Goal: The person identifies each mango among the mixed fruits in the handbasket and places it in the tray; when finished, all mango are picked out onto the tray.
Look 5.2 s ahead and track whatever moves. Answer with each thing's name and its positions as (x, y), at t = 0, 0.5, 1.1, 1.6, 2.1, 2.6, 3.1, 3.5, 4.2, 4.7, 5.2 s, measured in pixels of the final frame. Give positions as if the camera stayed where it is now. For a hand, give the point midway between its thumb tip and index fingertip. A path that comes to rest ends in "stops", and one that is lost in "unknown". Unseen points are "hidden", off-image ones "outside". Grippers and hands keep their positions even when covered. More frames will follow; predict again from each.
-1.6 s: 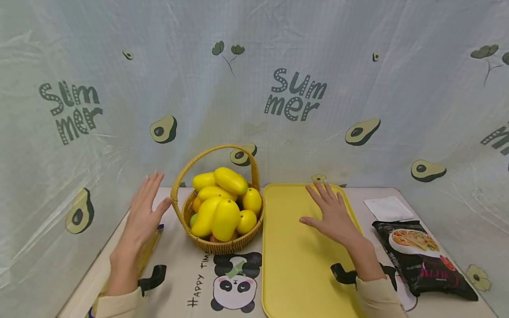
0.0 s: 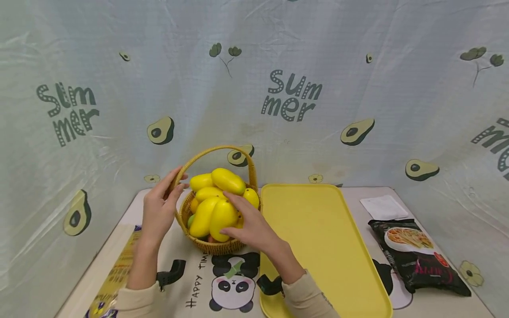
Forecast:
yellow mango: (223, 220) (223, 219) (247, 198) (276, 186) (283, 196) (272, 204) (270, 204) (270, 197) stops
right hand: (218, 212) (217, 212) (248, 193) (278, 182) (287, 194) (270, 208) (265, 207) (266, 202) (268, 201) (263, 195) (254, 192)

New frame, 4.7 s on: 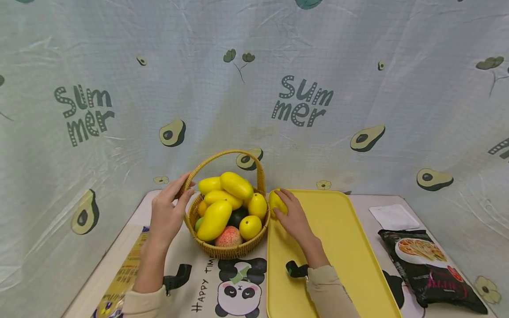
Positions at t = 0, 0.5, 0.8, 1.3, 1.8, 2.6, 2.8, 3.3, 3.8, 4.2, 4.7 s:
yellow mango: (237, 185) (237, 185) (237, 185) (237, 185) (234, 186) (245, 187) (254, 187) (273, 189) (293, 189) (299, 198) (298, 202)
right hand: (271, 200) (262, 196) (254, 196) (238, 192) (232, 185) (244, 189) (253, 188) (272, 191) (291, 190) (297, 199) (294, 205)

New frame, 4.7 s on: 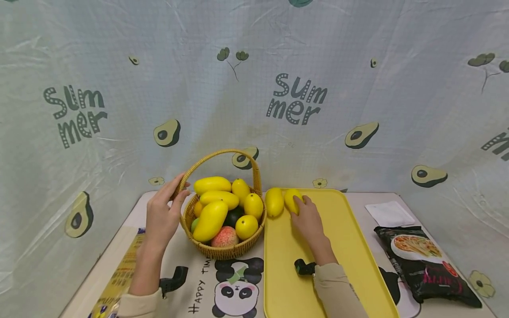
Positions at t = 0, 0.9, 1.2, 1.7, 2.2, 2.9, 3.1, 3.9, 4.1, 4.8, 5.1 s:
yellow mango: (211, 221) (211, 221) (211, 221) (211, 221) (211, 221) (211, 221) (211, 221) (211, 225) (211, 226) (222, 215) (233, 210)
right hand: (291, 204) (289, 201) (289, 200) (279, 195) (255, 197) (215, 213) (212, 215) (208, 222) (207, 223) (221, 214) (233, 208)

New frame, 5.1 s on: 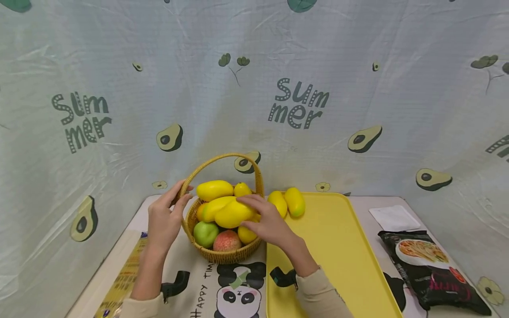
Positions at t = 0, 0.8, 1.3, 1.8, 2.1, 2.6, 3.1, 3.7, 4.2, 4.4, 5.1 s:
yellow mango: (235, 214) (275, 194) (300, 187) (316, 193) (316, 201) stops
right hand: (235, 211) (276, 193) (301, 187) (315, 193) (317, 200) (311, 209) (309, 209) (306, 210) (307, 210) (307, 210) (292, 202)

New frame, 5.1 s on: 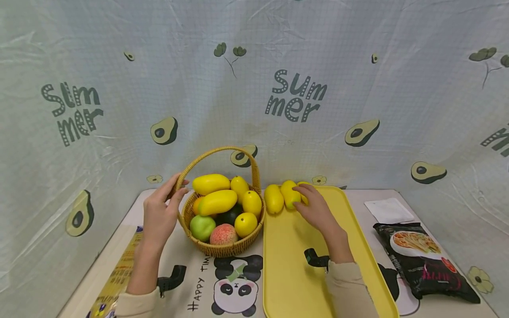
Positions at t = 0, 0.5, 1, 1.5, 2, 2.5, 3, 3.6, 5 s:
yellow mango: (246, 224) (246, 224) (245, 226) (245, 226) (249, 217) (277, 204) (319, 191) (335, 200) (329, 196)
right hand: (289, 196) (247, 213) (237, 225) (237, 225) (241, 216) (273, 202) (315, 191) (333, 198) (316, 193)

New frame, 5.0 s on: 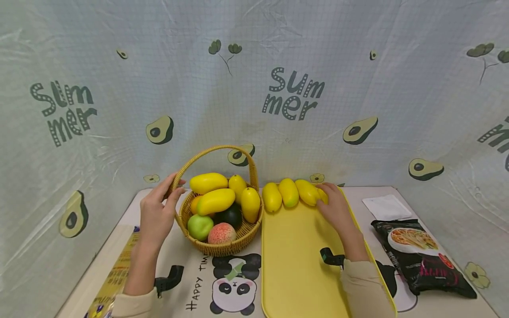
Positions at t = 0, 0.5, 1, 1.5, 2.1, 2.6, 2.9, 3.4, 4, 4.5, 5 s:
yellow mango: (250, 204) (250, 204) (250, 204) (245, 203) (244, 208) (242, 208) (250, 207) (274, 219) (276, 234) (274, 237) (273, 237)
right hand: (314, 193) (282, 198) (252, 203) (240, 201) (236, 207) (234, 205) (244, 205) (268, 222) (270, 235) (268, 238) (265, 233)

